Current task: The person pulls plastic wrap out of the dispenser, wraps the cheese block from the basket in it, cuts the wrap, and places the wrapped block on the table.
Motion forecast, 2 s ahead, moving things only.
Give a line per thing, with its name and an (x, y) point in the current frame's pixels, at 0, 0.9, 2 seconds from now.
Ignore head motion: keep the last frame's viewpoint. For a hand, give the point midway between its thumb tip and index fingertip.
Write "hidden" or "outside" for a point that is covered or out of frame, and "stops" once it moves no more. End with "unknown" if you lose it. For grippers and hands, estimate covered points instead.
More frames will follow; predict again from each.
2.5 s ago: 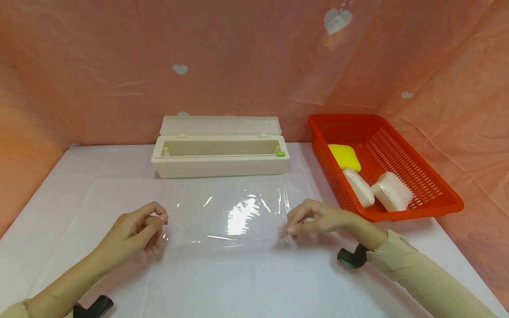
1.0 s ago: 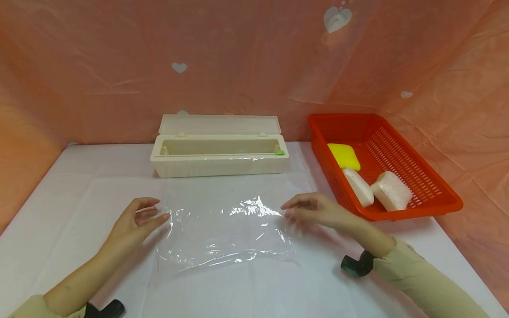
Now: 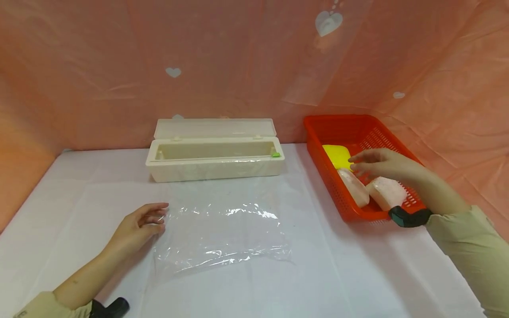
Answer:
right hand: (348, 167) (351, 183) unknown

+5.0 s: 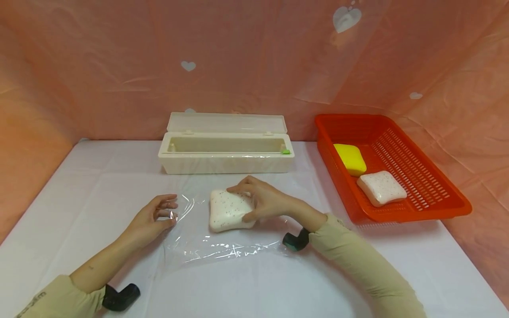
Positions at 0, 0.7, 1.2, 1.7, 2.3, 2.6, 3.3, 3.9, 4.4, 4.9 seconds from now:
clear plastic wrap sheet: (231, 219) (231, 219) (231, 219) (230, 218) (230, 217) (229, 217) (229, 215) (230, 206) stops
left hand: (173, 210) (173, 219) (177, 264) (173, 269) (170, 255) (169, 254) (168, 250) (170, 224) (176, 220) (190, 208)
right hand: (233, 205) (246, 213) (276, 239) (286, 246) (288, 243) (282, 254) (282, 245) (282, 218) (279, 215) (259, 209)

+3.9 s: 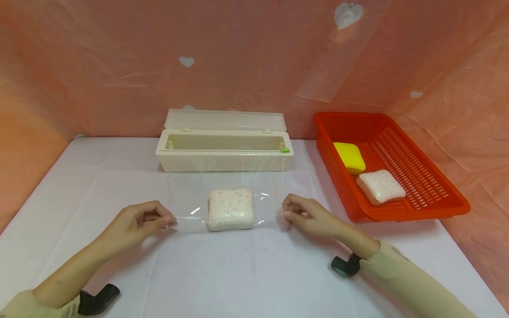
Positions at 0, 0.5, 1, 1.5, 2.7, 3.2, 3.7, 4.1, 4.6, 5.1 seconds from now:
clear plastic wrap sheet: (229, 205) (228, 202) (228, 202) (230, 202) (228, 181) (228, 177) stops
white speckled cheese block: (231, 209) (231, 209) (231, 209) (231, 208) (229, 181) (228, 176) stops
left hand: (168, 223) (174, 219) (188, 206) (212, 218) (211, 179) (212, 165) (211, 169) (199, 184) (174, 176) (174, 173)
right hand: (281, 217) (278, 214) (258, 207) (244, 216) (246, 176) (243, 167) (241, 176) (254, 178) (263, 169) (276, 163)

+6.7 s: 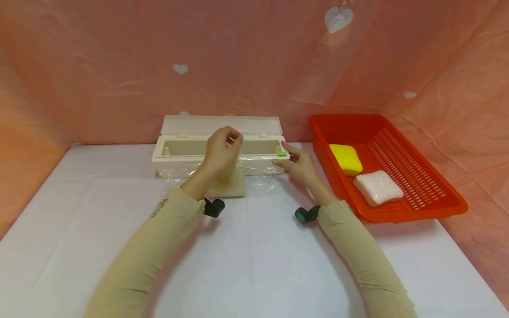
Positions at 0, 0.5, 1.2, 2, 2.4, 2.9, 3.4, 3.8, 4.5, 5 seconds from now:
green cutter slider: (282, 154) (282, 154) (282, 154) (278, 153) (265, 154) (256, 154) (241, 154) (232, 154) (216, 154) (200, 155)
left hand: (238, 137) (267, 140) (280, 152) (274, 152) (262, 153) (252, 153) (236, 153) (227, 153) (211, 154) (194, 154)

